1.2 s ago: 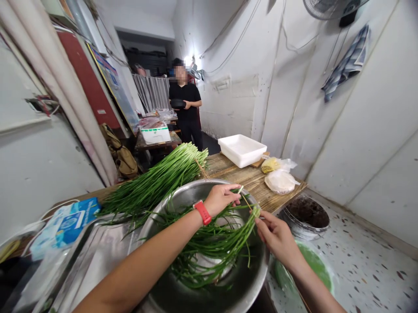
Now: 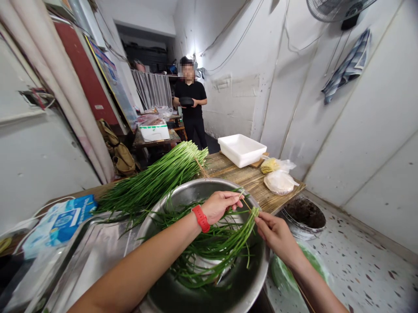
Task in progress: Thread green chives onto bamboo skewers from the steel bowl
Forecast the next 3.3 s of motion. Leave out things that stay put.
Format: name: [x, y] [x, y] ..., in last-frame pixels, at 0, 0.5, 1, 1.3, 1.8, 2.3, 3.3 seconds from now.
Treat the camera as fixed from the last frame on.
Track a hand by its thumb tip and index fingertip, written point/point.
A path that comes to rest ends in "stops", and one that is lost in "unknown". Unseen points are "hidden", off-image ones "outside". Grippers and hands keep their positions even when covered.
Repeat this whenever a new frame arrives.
bunch of green chives on a bamboo skewer: [234, 244] [235, 240] [232, 240] [238, 235] [279, 220] [293, 252] [229, 243]
single green chive stalk: [227, 200] [233, 219] [231, 220] [243, 211] hidden hidden hidden
left hand: [243, 199]/[244, 201] [251, 214]/[254, 212] [239, 213]/[242, 216] [232, 218]/[233, 227] [207, 216]/[214, 218] [232, 211]/[230, 212] [239, 190]/[243, 192]
right hand: [254, 220]/[255, 229] [254, 217]/[251, 213] [262, 219]/[257, 212] [271, 210]/[267, 208] [326, 220]/[316, 204] [337, 255]/[321, 232] [250, 212]/[242, 206]

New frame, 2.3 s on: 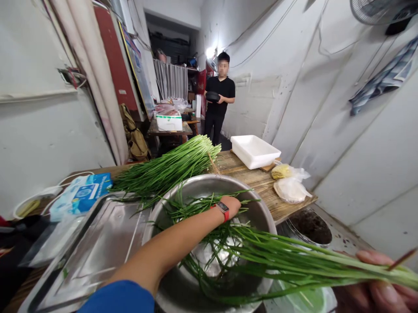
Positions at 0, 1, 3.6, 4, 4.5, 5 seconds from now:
bunch of green chives on a bamboo skewer: [313, 263] [241, 241] [241, 241] stops
single green chive stalk: hidden [240, 194] [240, 198] [238, 201] stops
left hand: [240, 210]/[238, 211] [258, 190]/[259, 193] [247, 194]/[251, 192] [248, 196]/[251, 194] stops
right hand: [369, 276]/[349, 248] [267, 214]/[257, 206] [270, 220]/[264, 211] [264, 212]/[253, 210] [262, 214]/[252, 214] [263, 215]/[254, 215]

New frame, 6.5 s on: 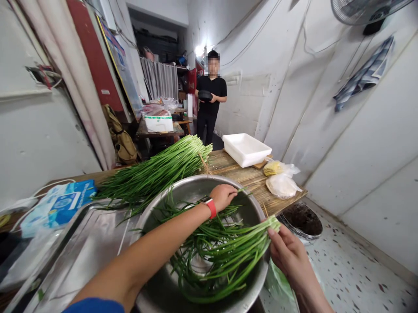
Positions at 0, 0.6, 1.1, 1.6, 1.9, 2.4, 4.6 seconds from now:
bunch of green chives on a bamboo skewer: [242, 249] hidden hidden [227, 250] [226, 249] [225, 248] hidden
left hand: [237, 195]/[239, 196] [240, 192]/[245, 193] [242, 194]/[246, 196] [241, 195]/[245, 196] [240, 195]/[244, 197] [240, 197]/[245, 196] [231, 210]/[234, 209]

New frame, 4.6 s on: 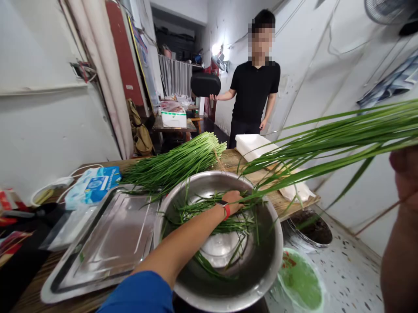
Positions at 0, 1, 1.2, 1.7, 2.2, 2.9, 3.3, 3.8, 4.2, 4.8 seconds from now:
bunch of green chives on a bamboo skewer: hidden [217, 200] [229, 203] stops
left hand: [244, 205]/[246, 205] [194, 212]/[198, 210] [191, 183]/[190, 179] [181, 184]/[185, 179] [199, 186]/[208, 182] [200, 179]/[207, 173] [221, 191]/[226, 190] [214, 181]/[227, 181] [209, 191]/[220, 191] [206, 187]/[218, 188]

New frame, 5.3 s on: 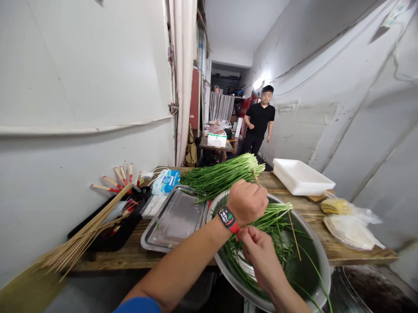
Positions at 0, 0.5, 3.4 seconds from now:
left hand: [264, 193]/[263, 198] [273, 199]/[267, 203] outside

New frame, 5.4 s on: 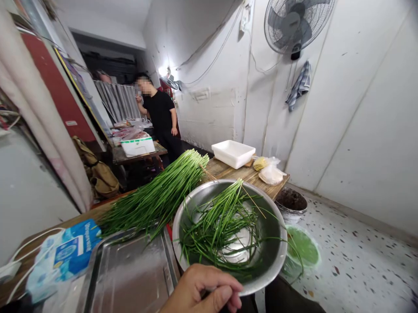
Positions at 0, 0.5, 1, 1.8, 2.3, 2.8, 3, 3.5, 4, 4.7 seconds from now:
bunch of green chives on a bamboo skewer: [221, 209] [221, 209] [221, 209] [226, 215] [200, 100] [232, 189] [243, 216] [227, 226] [249, 217] [247, 214]

